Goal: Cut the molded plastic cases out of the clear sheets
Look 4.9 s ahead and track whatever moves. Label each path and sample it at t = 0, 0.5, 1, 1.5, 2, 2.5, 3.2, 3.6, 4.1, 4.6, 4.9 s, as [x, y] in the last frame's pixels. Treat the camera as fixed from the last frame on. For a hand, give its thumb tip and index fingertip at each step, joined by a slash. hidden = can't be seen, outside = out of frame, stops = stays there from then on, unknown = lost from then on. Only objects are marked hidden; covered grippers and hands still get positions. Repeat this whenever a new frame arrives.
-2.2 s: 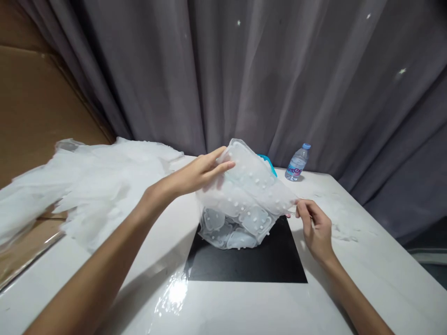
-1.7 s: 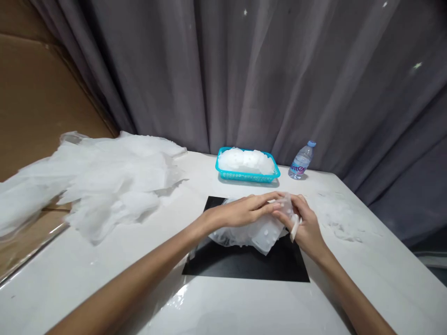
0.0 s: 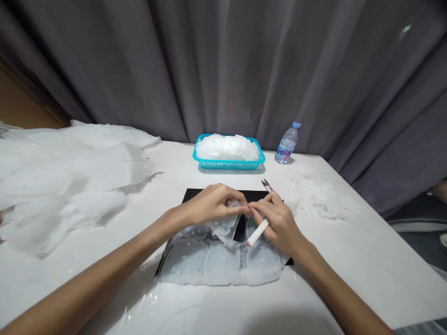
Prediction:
clear molded plastic sheet: [230, 253] [265, 241] [264, 220] [263, 215] [261, 217] [260, 221] [258, 218] [258, 216] [259, 220] [248, 251] [229, 260]
clear molded plastic sheet section: hidden [203, 241] [200, 246] [196, 244] [200, 241] [204, 235] [197, 244] [186, 224] [146, 215] [100, 204] [68, 197]
white craft knife: [258, 233] [268, 199] [257, 260] [259, 256] [261, 252] [268, 252] [262, 263] [274, 263] [256, 295] [246, 285] [240, 279]
left hand: [250, 211]/[244, 214] [226, 173]/[219, 176] [240, 276]/[239, 250] [239, 252]/[236, 251] [250, 230]/[241, 237] [238, 221]/[232, 226] [247, 247]/[241, 250] [214, 203]/[203, 207] unknown
right hand: [254, 210]/[246, 209] [271, 189]/[267, 188] [246, 274]/[242, 251] [254, 246]/[248, 244] [252, 230]/[251, 239] [258, 228]/[256, 236] [250, 249]/[247, 249] [254, 241]/[257, 249] [231, 272]/[224, 269] outside [221, 245]/[211, 234]

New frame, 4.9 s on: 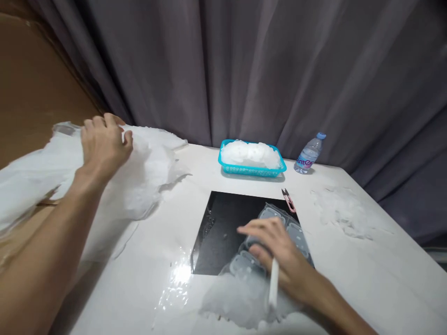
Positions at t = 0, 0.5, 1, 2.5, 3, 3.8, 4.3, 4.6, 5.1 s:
clear molded plastic sheet: [262, 262] [270, 255] [261, 253] [251, 253] stops
white craft knife: [274, 283] [301, 230] [275, 218] [300, 228] [294, 233] [307, 214] [295, 226] [294, 226] [290, 230]
left hand: [137, 128]/[130, 123] [265, 230]/[255, 219] [212, 236]/[212, 234] [264, 231]/[264, 217] [263, 231]/[262, 217] [264, 234]/[261, 216] stops
right hand: [254, 247]/[243, 235] [302, 230]/[303, 230] [278, 210]/[277, 214] [273, 223]/[273, 228] [269, 232]/[267, 240] [288, 195]/[280, 201] [273, 217]/[264, 215] [273, 219]/[261, 213] [271, 219]/[267, 217]

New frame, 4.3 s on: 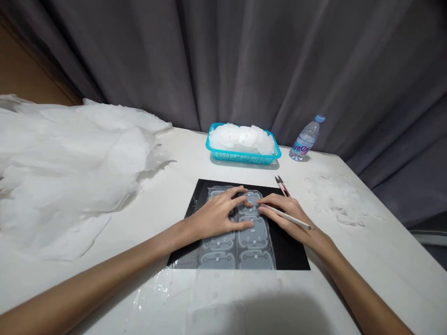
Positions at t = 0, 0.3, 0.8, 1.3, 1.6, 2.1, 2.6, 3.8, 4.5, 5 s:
white craft knife: [286, 217] [285, 217] [281, 220] [280, 224] [280, 223] [282, 224] [277, 230] [281, 234] [286, 199] [309, 210]
left hand: [253, 226]/[251, 206] [252, 226]/[251, 205] [252, 228]/[249, 207] [253, 225]/[252, 207] [252, 229]/[251, 207] [249, 232]/[247, 208] [250, 232]/[246, 206] [251, 223]/[249, 207] [251, 221]/[246, 181] [255, 200]/[246, 201]
right hand: [262, 208]/[253, 206] [262, 210]/[250, 204] [261, 210]/[256, 207] [262, 211]/[257, 210] [262, 211]/[257, 211] [259, 219]/[256, 221] [255, 221]/[251, 223] [257, 224]/[251, 224] [269, 181]/[264, 182] [279, 194]/[262, 202]

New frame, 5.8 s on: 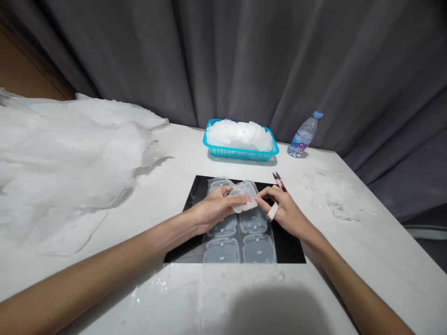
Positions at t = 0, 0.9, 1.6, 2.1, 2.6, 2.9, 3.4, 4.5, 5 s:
white craft knife: [273, 211] [268, 213] [290, 212] [276, 204] [286, 197] [255, 208] [250, 218] [250, 217] [272, 187]
clear molded plastic case: hidden hidden hidden hidden hidden hidden hidden [225, 196] [235, 182]
left hand: [256, 198]/[249, 194] [261, 201]/[252, 195] [256, 197]/[254, 186] [252, 196]/[243, 191] [229, 215]/[232, 200] [229, 217]/[230, 199] [229, 217]/[229, 200] [230, 219]/[226, 187] [229, 216]/[223, 185]
right hand: [256, 200]/[257, 204] [255, 206]/[259, 208] [263, 202]/[264, 206] [268, 198]/[268, 202] [275, 180]/[259, 193] [230, 207]/[232, 207] [230, 210]/[225, 213] [229, 211]/[221, 210] [247, 175]/[243, 176]

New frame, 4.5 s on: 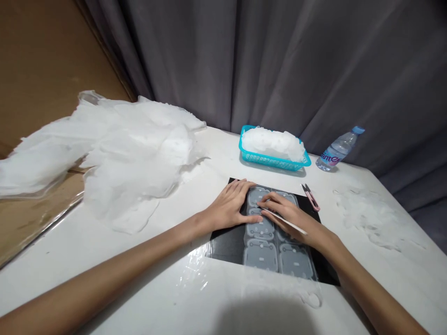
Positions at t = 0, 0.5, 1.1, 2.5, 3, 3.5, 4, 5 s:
white craft knife: [285, 221] [310, 196] [315, 210] [285, 206] [274, 238] [270, 228] [306, 188] [303, 204]
clear molded plastic case: [258, 197] [270, 185] [261, 200] [261, 209] [260, 202] [261, 200] [287, 181] [265, 210]
left hand: [264, 221]/[259, 188] [264, 217]/[257, 187] [264, 198]/[254, 186] [276, 207]/[272, 202] [260, 182]/[267, 197] [260, 192]/[255, 203] [251, 182]/[242, 186] [270, 202]/[270, 199]
right hand: [265, 213]/[256, 210] [284, 181]/[279, 181] [282, 203]/[267, 211] [275, 193]/[271, 195] [261, 222]/[259, 205] [264, 205]/[260, 202] [295, 174]/[296, 182] [278, 200]/[280, 202]

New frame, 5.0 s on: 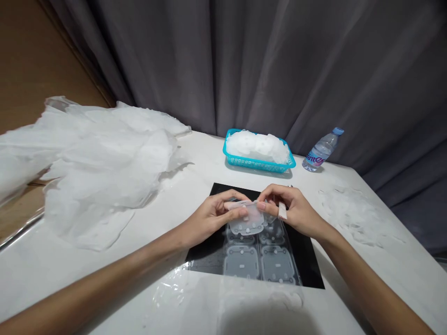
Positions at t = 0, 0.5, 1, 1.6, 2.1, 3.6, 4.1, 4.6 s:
clear molded plastic sheet: [259, 249] [259, 249] [259, 249] [259, 249] [259, 249] [249, 245] stops
white craft knife: [282, 210] [291, 203] [288, 201] [289, 208] [284, 215] [306, 238] [305, 239] [305, 242]
clear molded plastic case: [246, 218] [250, 218] [252, 215] [254, 209] [250, 210] hidden hidden hidden
left hand: [249, 210]/[250, 206] [245, 198]/[254, 208] [233, 186]/[255, 201] [252, 219]/[251, 210] [246, 214]/[251, 211] [266, 243]/[267, 216] [270, 243]/[270, 221] [268, 238]/[268, 220]
right hand: [257, 207]/[260, 209] [263, 203]/[266, 207] [263, 204]/[264, 203] [265, 209]/[268, 207] [262, 211]/[262, 210] [278, 231]/[276, 231] [276, 232]/[273, 233] [276, 233]/[271, 233]

